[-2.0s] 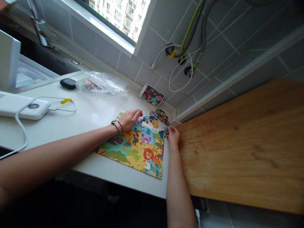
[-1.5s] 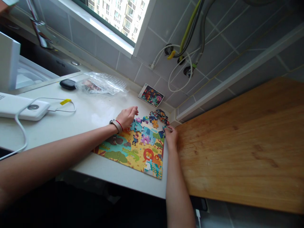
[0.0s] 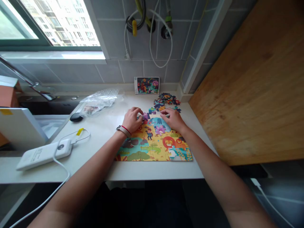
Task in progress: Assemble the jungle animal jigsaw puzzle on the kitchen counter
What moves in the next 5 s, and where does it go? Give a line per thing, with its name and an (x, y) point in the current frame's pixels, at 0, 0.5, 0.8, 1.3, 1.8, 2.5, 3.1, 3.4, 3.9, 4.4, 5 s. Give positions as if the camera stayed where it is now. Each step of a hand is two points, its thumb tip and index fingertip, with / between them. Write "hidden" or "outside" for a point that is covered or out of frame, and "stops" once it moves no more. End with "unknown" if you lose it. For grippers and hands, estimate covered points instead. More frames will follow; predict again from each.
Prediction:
light teal puzzle piece: (140, 117) hidden hidden hidden hidden hidden hidden hidden (134, 123) stops
pink and purple puzzle piece: (163, 114) (157, 115) (155, 116) (157, 118) (157, 117) (156, 118) (156, 118) (153, 115) (164, 127) stops
left hand: (142, 116)/(143, 115) (147, 121)/(150, 111) (147, 122)/(152, 111) (150, 122)/(153, 112) (149, 122)/(148, 112) (150, 122)/(149, 114) (152, 118)/(149, 114) (155, 118)/(151, 115) (159, 134)/(160, 124) (157, 132)/(159, 125) (157, 131)/(158, 126)
right hand: (161, 114)/(159, 114) (160, 116)/(158, 115) (158, 118)/(156, 116) (158, 120)/(153, 116) (158, 119)/(154, 116) (157, 120)/(153, 116) (156, 120)/(153, 117) (155, 119)/(152, 115) (165, 127)/(164, 126) stops

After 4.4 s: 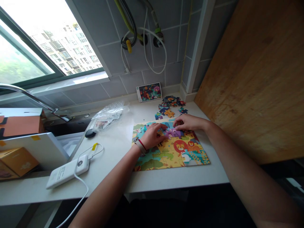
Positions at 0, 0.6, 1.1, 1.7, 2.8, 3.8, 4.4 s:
pink and purple puzzle piece: (172, 131) (171, 131) (171, 131) (168, 126) (167, 126) (175, 113) (183, 109)
left hand: (166, 136)/(167, 130) (166, 136)/(166, 130) (165, 136)/(166, 130) (161, 132)/(162, 126) (161, 132)/(162, 126) (162, 137)/(165, 135) (161, 133)/(164, 133)
right hand: (173, 131)/(173, 129) (173, 131)/(175, 129) (172, 131)/(174, 128) (170, 124)/(172, 121) (170, 126)/(168, 119) (174, 109)/(177, 111) (185, 102)/(181, 109)

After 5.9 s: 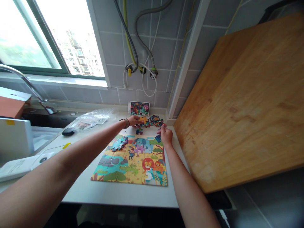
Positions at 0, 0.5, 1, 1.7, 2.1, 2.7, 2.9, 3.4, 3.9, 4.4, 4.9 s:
light teal puzzle piece: (118, 145) (118, 145) (118, 145) (118, 145) (118, 145) (118, 145) (117, 143) (118, 139) (120, 129) hidden hidden
orange puzzle piece: (143, 120) (139, 126) (134, 127) (136, 131) (132, 132) (136, 131) (153, 126) hidden hidden hidden hidden
teal and red patterned puzzle piece: (161, 127) (146, 127) (140, 127) (143, 129) (138, 134) (138, 131) (153, 126) (163, 130) (156, 130) (147, 130) hidden
left hand: (147, 124)/(141, 123) (141, 130)/(142, 130) (135, 127)/(138, 127) (137, 131)/(137, 126) (134, 126)/(136, 123) (126, 130)/(132, 123) (116, 147)/(124, 131) (117, 143)/(124, 137) (115, 133)/(121, 127) (119, 148)/(129, 140) (124, 136)/(127, 135)
right hand: (162, 124)/(157, 132) (144, 130)/(147, 129) (143, 132)/(146, 128) (145, 131)/(149, 125) (141, 135)/(143, 129) (143, 132)/(145, 129) (155, 126)/(159, 126) (163, 129)/(166, 127) unknown

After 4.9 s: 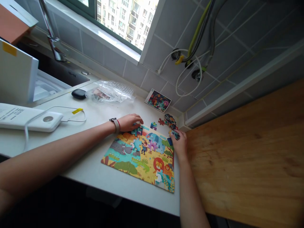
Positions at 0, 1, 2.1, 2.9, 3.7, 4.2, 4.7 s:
dark purple puzzle piece: (138, 130) (137, 124) (138, 124) hidden hidden hidden (139, 124)
teal puzzle piece with white figure: (175, 134) (178, 135) hidden (150, 136) (153, 133) (153, 136) (149, 146)
left hand: (140, 125)/(142, 125) (140, 126)/(144, 122) (139, 124)/(142, 124) (149, 132)/(153, 130) (151, 133)/(152, 128) (151, 138)/(153, 132) (138, 144)/(138, 140)

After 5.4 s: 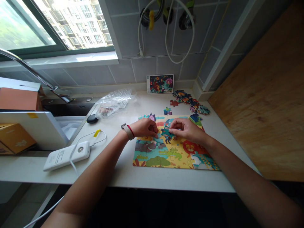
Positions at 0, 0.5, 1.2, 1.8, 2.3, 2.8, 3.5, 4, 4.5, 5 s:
teal puzzle piece with white figure: (167, 134) (167, 131) (161, 148) (162, 145) (160, 145) (154, 142) (156, 141) (157, 142) (158, 144) (160, 144)
left hand: (158, 138)/(156, 134) (154, 142)/(157, 133) (154, 138)/(157, 133) (154, 136)/(158, 132) (164, 159)/(157, 148) (149, 147)/(146, 138) (151, 149)/(154, 144) (151, 150)/(154, 145) (152, 151)/(153, 142) (153, 152)/(155, 141)
right hand: (168, 132)/(171, 131) (168, 133)/(169, 125) (162, 146)/(162, 145) (164, 136)/(162, 137) (164, 141)/(159, 139) (164, 142)/(160, 142) (164, 144)/(160, 143) (164, 144)/(161, 143) (165, 148)/(159, 140) (184, 112)/(184, 117)

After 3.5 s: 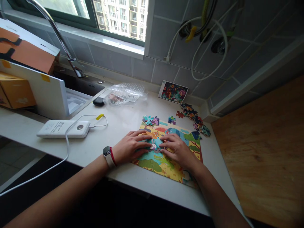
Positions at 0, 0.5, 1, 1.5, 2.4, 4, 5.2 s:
left hand: (147, 151)/(152, 147) (147, 151)/(151, 147) (148, 153)/(151, 145) (149, 154)/(154, 144) (148, 154)/(153, 143) (146, 165)/(159, 152) (150, 125)/(153, 112)
right hand: (161, 149)/(158, 147) (161, 150)/(158, 148) (161, 154)/(158, 144) (191, 128)/(188, 132) (219, 133)/(212, 137) (204, 173)/(209, 156) (215, 160)/(211, 158)

